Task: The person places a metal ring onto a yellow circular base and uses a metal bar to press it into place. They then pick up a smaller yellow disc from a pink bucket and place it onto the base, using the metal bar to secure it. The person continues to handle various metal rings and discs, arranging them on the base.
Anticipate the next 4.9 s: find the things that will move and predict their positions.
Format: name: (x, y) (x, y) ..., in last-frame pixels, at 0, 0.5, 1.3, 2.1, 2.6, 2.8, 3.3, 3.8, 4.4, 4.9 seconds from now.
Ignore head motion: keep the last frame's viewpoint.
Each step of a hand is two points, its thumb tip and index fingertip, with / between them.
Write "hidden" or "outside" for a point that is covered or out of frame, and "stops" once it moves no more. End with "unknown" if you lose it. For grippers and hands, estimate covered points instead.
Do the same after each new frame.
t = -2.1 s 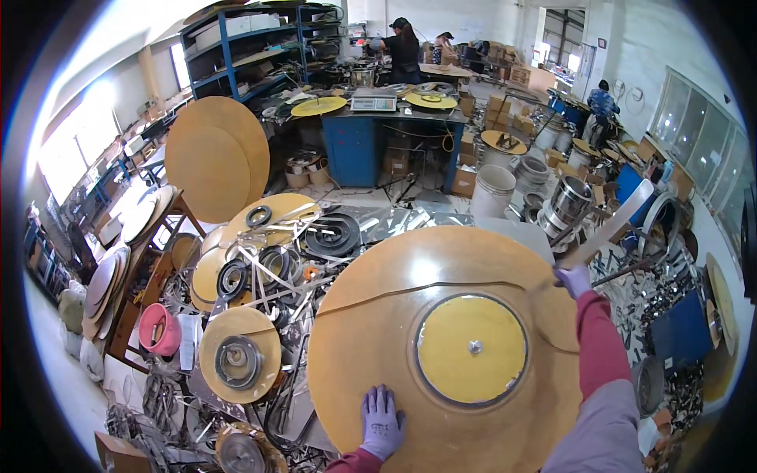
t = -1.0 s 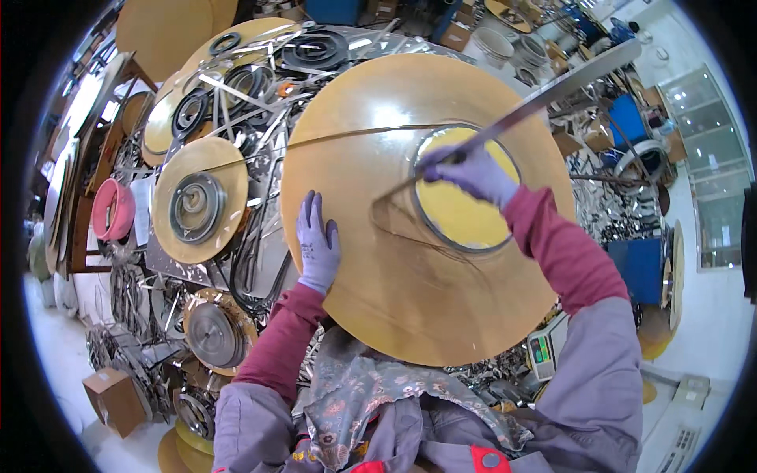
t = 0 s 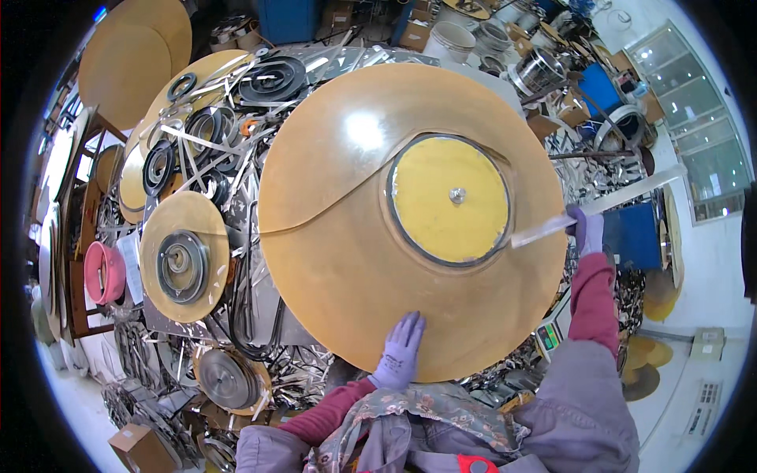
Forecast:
large tan turntable disc: (413, 221) (416, 232) (424, 251) (376, 331) stops
long flat metal bar: (597, 207) (533, 267) (514, 201) hidden hidden hidden hidden hidden hidden hidden
oval gray metal strip coil: hidden hidden hidden outside outside outside outside outside (344, 472) (342, 469)
left hand: (413, 349)/(421, 318) (280, 242)/(272, 210) (379, 330)/(362, 306) (387, 372)/(358, 370) (351, 462)/(354, 470) (343, 460)/(345, 472) (345, 461)/outside (367, 448)/(360, 456) stops
right hand: (570, 207)/(570, 211) (522, 317)/(519, 313) (519, 246)/(524, 234) (517, 227)/(518, 214) (343, 443)/(338, 454) (334, 455)/(336, 467) (339, 453)/(331, 467) (350, 452)/(345, 454) stops

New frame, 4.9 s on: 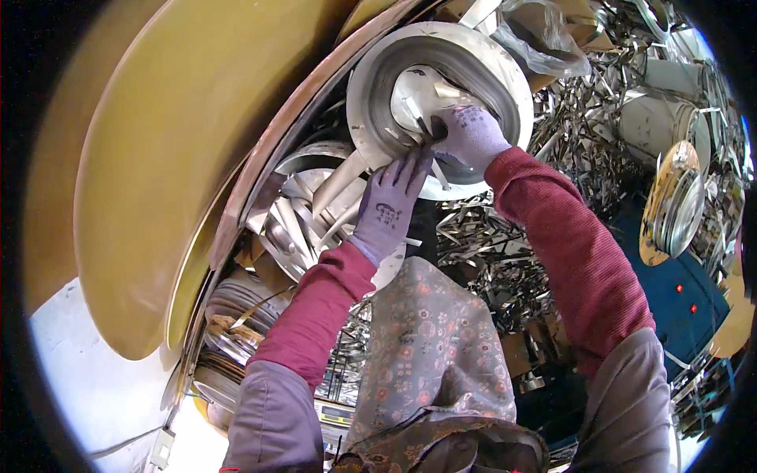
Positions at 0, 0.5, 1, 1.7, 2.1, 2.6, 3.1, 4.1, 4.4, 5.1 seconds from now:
coiled silver metal strip ring: (439, 103) (439, 105) (426, 106) (603, 431) (658, 452) (608, 451) (604, 444) (590, 463) outside hidden
thin loose metal strip: hidden hidden hidden hidden hidden hidden hidden (600, 425) (601, 447) outside
left hand: (409, 196)/(424, 154) (407, 186)/(421, 160) (416, 173)/(426, 153) (407, 167)/(417, 151) (387, 162)/(406, 144) (376, 155)/(392, 121) (362, 141)/(378, 127) (635, 414)/(641, 416) (596, 445)/(592, 449) outside
right hand: (430, 149)/(439, 130) (422, 145)/(418, 136) (448, 148)/(447, 136) (596, 459)/(599, 433) outside/(655, 460) outside/(615, 461) (615, 472)/(609, 452) (551, 464)/(558, 455) (555, 458)/(559, 449) outside

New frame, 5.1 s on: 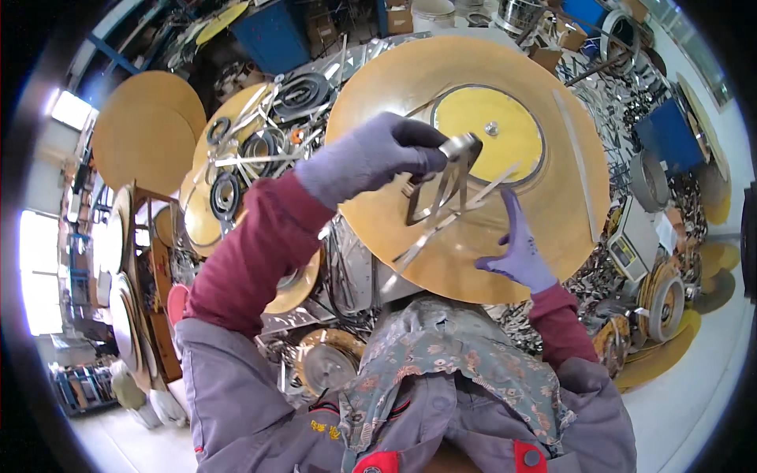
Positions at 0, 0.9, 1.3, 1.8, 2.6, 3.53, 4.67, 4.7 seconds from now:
coiled silver metal strip ring: (440, 180) (419, 199) (410, 216) (404, 202) (418, 236) (410, 224) (404, 223) (404, 223)
bent scrap metal strips: hidden (472, 256) (545, 202) hidden hidden hidden hidden hidden
thick dark metal ring: (226, 195) (226, 195) (226, 195) (226, 195) (226, 195) (226, 195) (296, 194) (316, 200)
left hand: (437, 162)/(436, 154) (426, 190)/(417, 190) (431, 236)/(434, 231) (425, 210)/(421, 212) (432, 278)/(432, 271) (423, 270)/(425, 252) (294, 226)/(302, 220) (318, 236)/(327, 228)
right hand: (477, 262)/(507, 190) (498, 294)/(476, 292) (611, 180)/(603, 176) (490, 240)/(487, 208) (406, 210)/(396, 197) (428, 218)/(424, 191) (459, 227)/(449, 216) (466, 229)/(457, 217)

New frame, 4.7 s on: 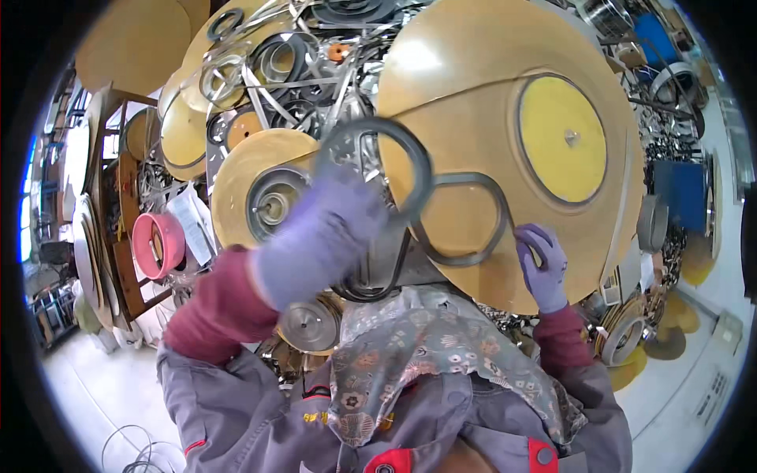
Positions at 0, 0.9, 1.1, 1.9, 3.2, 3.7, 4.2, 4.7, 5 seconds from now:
thick dark metal ring: (374, 174) (455, 231) (457, 211) (188, 167) (235, 68) stops
left hand: (359, 217)/(373, 209) (394, 228)/(400, 200) (403, 212)/(409, 189) (181, 187)/(181, 182) (190, 212)/(169, 209) (237, 247)/(210, 235) (371, 320)/(354, 304) (209, 317)/(190, 316) (158, 261)/(157, 261)
right hand: (523, 248)/(520, 234) (473, 275)/(461, 259) (477, 254)/(465, 238) (359, 76)/(343, 66) (516, 68)/(520, 52) (587, 268)/(598, 267) (603, 258)/(615, 254) (613, 253)/(619, 247) (705, 247)/(702, 228)

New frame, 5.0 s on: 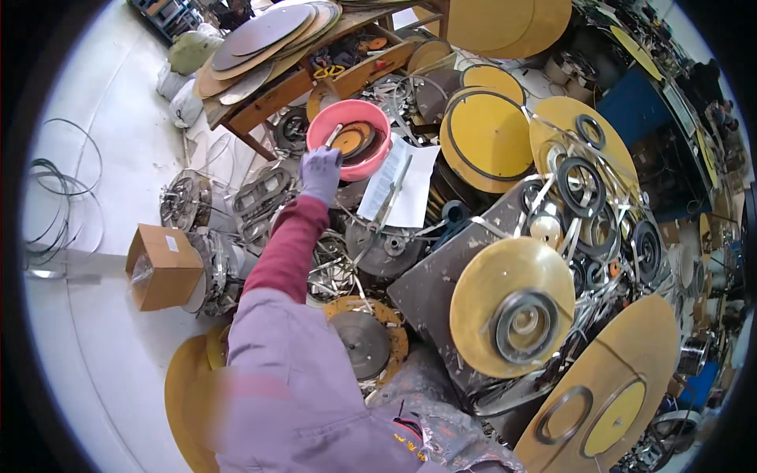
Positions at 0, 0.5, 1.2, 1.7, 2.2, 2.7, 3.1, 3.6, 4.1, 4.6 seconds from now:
orange disc marked 160: (354, 140) (358, 140) (604, 406) (566, 419) (538, 309) (288, 173) (285, 142) (340, 127) (357, 133) (353, 116)
dark red-brown disc: hidden hidden hidden hidden hidden (366, 154) (366, 154) (362, 144) (357, 134) (353, 123)
stack of small orange discs: hidden hidden hidden hidden hidden (348, 138) (348, 138) (342, 142) (363, 134) (352, 120)
left hand: (340, 158)/(338, 156) (356, 130)/(353, 131) (598, 376)/(604, 371) (561, 394)/(563, 388) (488, 298)/(485, 285) (257, 200)/(260, 199) (265, 169)/(264, 167) (332, 148)/(331, 132) (354, 162)/(351, 130) (342, 135)/(342, 118)

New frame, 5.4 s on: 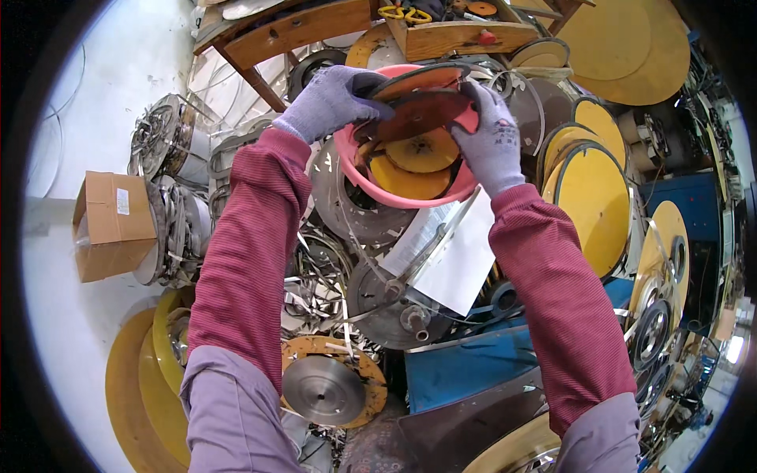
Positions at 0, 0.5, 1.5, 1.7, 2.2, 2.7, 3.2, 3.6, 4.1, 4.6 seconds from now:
orange disc marked 160: (416, 80) (419, 134) (370, 128) (377, 125) (390, 122) (400, 129) (410, 138) (421, 146) (421, 146) hidden
dark red-brown disc: (416, 115) (410, 165) (439, 121) (454, 116) (472, 114) (476, 122) (446, 139) (421, 179) (494, 284) hidden
yellow disc marked 153: (422, 150) hidden hidden hidden hidden (409, 165) (373, 164) (339, 207) (623, 359) outside
stack of small orange discs: (412, 90) (413, 148) (370, 145) (375, 141) (403, 142) (384, 122) (399, 139) (415, 157) (415, 157) hidden
left hand: (386, 118)/(387, 91) (370, 166)/(397, 128) (423, 191)/(442, 186) (417, 181)/(442, 169) (373, 173)/(370, 171) (384, 145)/(382, 143) (322, 146)/(323, 131) (278, 182)/(291, 172) (412, 325)/(418, 226) outside
right hand: (454, 126)/(466, 92) (473, 180)/(459, 163) (498, 120)/(505, 107) (510, 129)/(519, 117) (512, 146)/(525, 140) (505, 159)/(518, 156) (487, 177)/(491, 153) (479, 210)/(476, 175) (644, 398)/(660, 348) outside

